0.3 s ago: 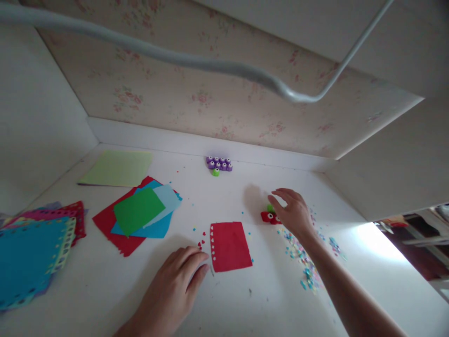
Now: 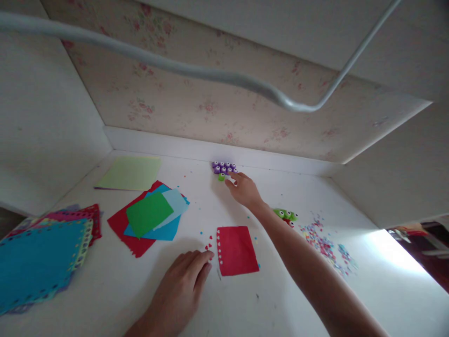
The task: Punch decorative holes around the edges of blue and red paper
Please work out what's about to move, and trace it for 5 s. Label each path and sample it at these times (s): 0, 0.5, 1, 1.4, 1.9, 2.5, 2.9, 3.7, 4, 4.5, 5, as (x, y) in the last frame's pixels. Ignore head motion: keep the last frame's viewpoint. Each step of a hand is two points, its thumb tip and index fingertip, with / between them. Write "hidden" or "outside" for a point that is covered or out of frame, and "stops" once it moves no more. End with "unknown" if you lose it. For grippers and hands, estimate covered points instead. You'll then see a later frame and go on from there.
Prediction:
green craft punch: (222, 177) (212, 193) (209, 246) (212, 254) (213, 257) (214, 258) (215, 258) (219, 261) (219, 262) (219, 262) (223, 266)
left hand: (207, 264)/(215, 258) (204, 257)/(209, 251) (208, 261)/(210, 240) (211, 261)/(212, 249) (212, 265)/(214, 252) (212, 265)/(214, 252) (212, 265)/(214, 252) (218, 269)/(218, 255) (218, 269)/(218, 256) (217, 269)/(217, 255) (221, 274)/(224, 259)
right hand: (227, 181)/(227, 174) (216, 194)/(213, 188) (230, 243)/(225, 229) (250, 245)/(247, 233) (251, 244)/(247, 232) (259, 238)/(254, 234) (260, 239)/(254, 234) (254, 245)/(249, 239) (254, 244)/(250, 239) (254, 245)/(250, 240) (249, 254)/(245, 242)

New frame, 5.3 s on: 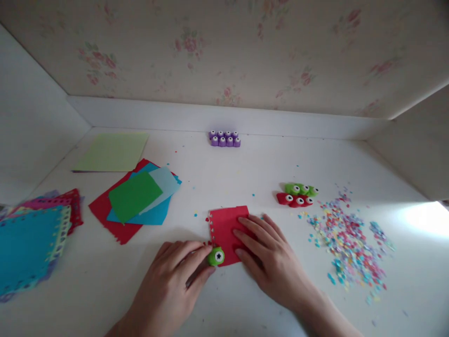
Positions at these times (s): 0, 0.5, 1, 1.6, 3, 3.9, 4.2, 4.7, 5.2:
green craft punch: (216, 256) (217, 260) (217, 260) (214, 258) (217, 265) (282, 190) stops
purple craft punch: (237, 142) (237, 142) (237, 142) (237, 142) (237, 142) (237, 142) (237, 142) (239, 149) (207, 247)
left hand: (213, 264)/(215, 249) (208, 265)/(215, 251) (208, 263)/(215, 251) (221, 255)/(220, 252) (209, 270)/(217, 251) (205, 261)/(215, 251) (206, 265)/(217, 265) (203, 260)/(220, 250) (208, 259)/(208, 231)
right hand: (243, 250)/(233, 232) (242, 250)/(234, 230) (242, 251)/(234, 231) (241, 251)/(234, 234) (236, 280)/(224, 252) (286, 185)/(284, 187) (256, 161)/(254, 157) (236, 149)/(234, 148) (216, 259)/(201, 240)

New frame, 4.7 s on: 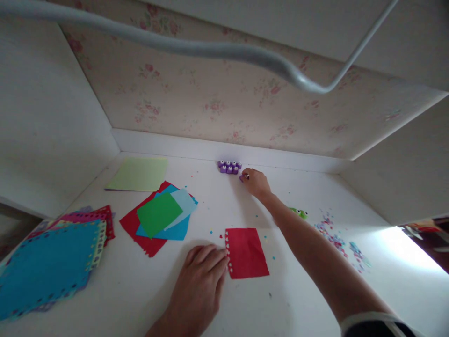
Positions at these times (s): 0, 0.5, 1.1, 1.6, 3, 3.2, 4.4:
red paper sheet with punched edge: (246, 253) (243, 252) (257, 259) (257, 263) (249, 271) stops
purple craft punch: (244, 177) (227, 259) (226, 260) (227, 255) (228, 256) (228, 257) (211, 256)
left hand: (224, 269)/(237, 261) (227, 269)/(228, 243) (225, 265)/(231, 254) (224, 263)/(227, 250) (223, 264)/(226, 249) (224, 265)/(226, 247) (209, 251)/(210, 247)
right hand: (242, 177)/(240, 176) (236, 267)/(225, 250) (261, 249)/(265, 251) (263, 249)/(259, 256) (258, 269)/(248, 249) (258, 269)/(248, 249) (258, 272)/(249, 253)

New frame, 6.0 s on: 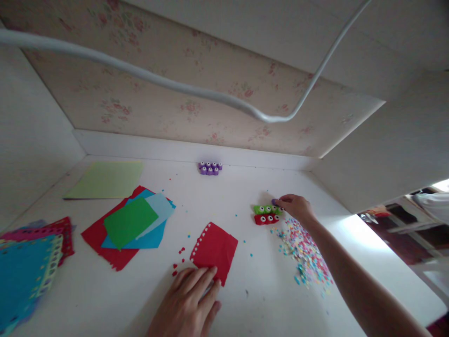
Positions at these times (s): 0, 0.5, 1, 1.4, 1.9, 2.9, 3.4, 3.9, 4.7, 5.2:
red paper sheet with punched edge: (214, 253) (214, 252) (207, 242) (217, 249) (219, 259) (231, 258) (227, 264) (227, 265) (222, 268) (215, 272)
purple craft punch: (215, 171) (215, 171) (216, 176) (184, 254) (182, 249) (190, 260) (195, 259) (196, 259) stops
left hand: (218, 296)/(224, 283) (212, 295)/(218, 281) (215, 292)/(213, 278) (203, 288)/(214, 281) (171, 262)/(185, 238) (189, 264)/(195, 252) (192, 264)/(195, 252) (192, 265)/(197, 252) (198, 267)/(197, 251) (195, 263)/(199, 253)
right hand: (275, 200)/(279, 202) (233, 181)/(233, 176) (217, 176)/(214, 176) (209, 211)/(201, 211) (210, 228)/(205, 215) (236, 246)/(230, 246) (232, 249)/(226, 250) (231, 251)/(225, 251) (230, 263)/(224, 248) (225, 272)/(215, 256)

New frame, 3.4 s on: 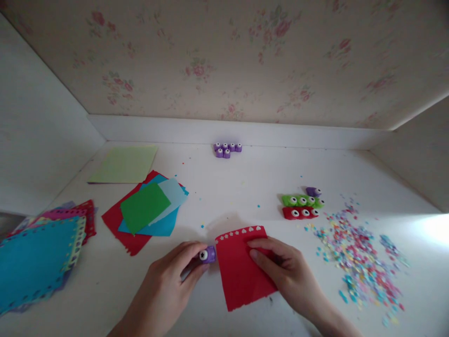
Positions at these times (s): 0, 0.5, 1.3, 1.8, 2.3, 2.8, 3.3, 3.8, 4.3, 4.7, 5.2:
red paper sheet with punched edge: (246, 267) (244, 268) (237, 270) (229, 269) (233, 271) (236, 282) (235, 288) (242, 305) (233, 297) (226, 296) (225, 288)
purple craft punch: (208, 255) (208, 255) (211, 258) (211, 258) (209, 256) (204, 251) (198, 261) (219, 268) (271, 216) (312, 190) (304, 191)
left hand: (203, 262)/(207, 249) (203, 262)/(208, 249) (209, 267)/(209, 247) (206, 262)/(211, 250) (216, 253)/(217, 247) (217, 247)/(211, 260) (199, 251)/(202, 257) (208, 271)/(221, 256) (211, 281)/(219, 260) (208, 285)/(224, 272) (212, 300)/(226, 304)
right hand: (252, 250)/(245, 249) (251, 252)/(244, 250) (249, 266)/(241, 246) (243, 274)/(231, 253) (243, 275)/(231, 255) (241, 277)/(230, 258) (242, 279)/(231, 261) (243, 287)/(233, 252) (279, 221)/(272, 207) (312, 184)/(313, 185) (298, 175)/(300, 175)

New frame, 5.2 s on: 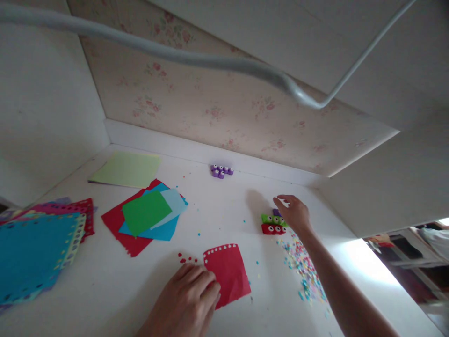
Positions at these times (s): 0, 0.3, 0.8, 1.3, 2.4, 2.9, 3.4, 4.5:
red paper sheet with punched edge: (228, 273) (229, 266) (229, 266) (231, 263) (240, 265) (241, 268) (230, 269) (228, 271)
purple craft punch: (221, 175) (221, 175) (219, 191) (202, 249) (209, 260) (210, 261) stops
left hand: (211, 292)/(222, 295) (213, 290)/(222, 286) (202, 273)/(216, 268) (203, 257)/(207, 238) (209, 264)/(213, 251) (210, 264)/(214, 252) (208, 268)/(211, 255) (212, 263)/(213, 256)
right hand: (274, 199)/(275, 199) (226, 179)/(228, 174) (220, 194)/(218, 193) (229, 249)/(228, 228) (245, 249)/(244, 237) (244, 251)/(243, 241) (236, 271)/(228, 252) (235, 271)/(227, 254)

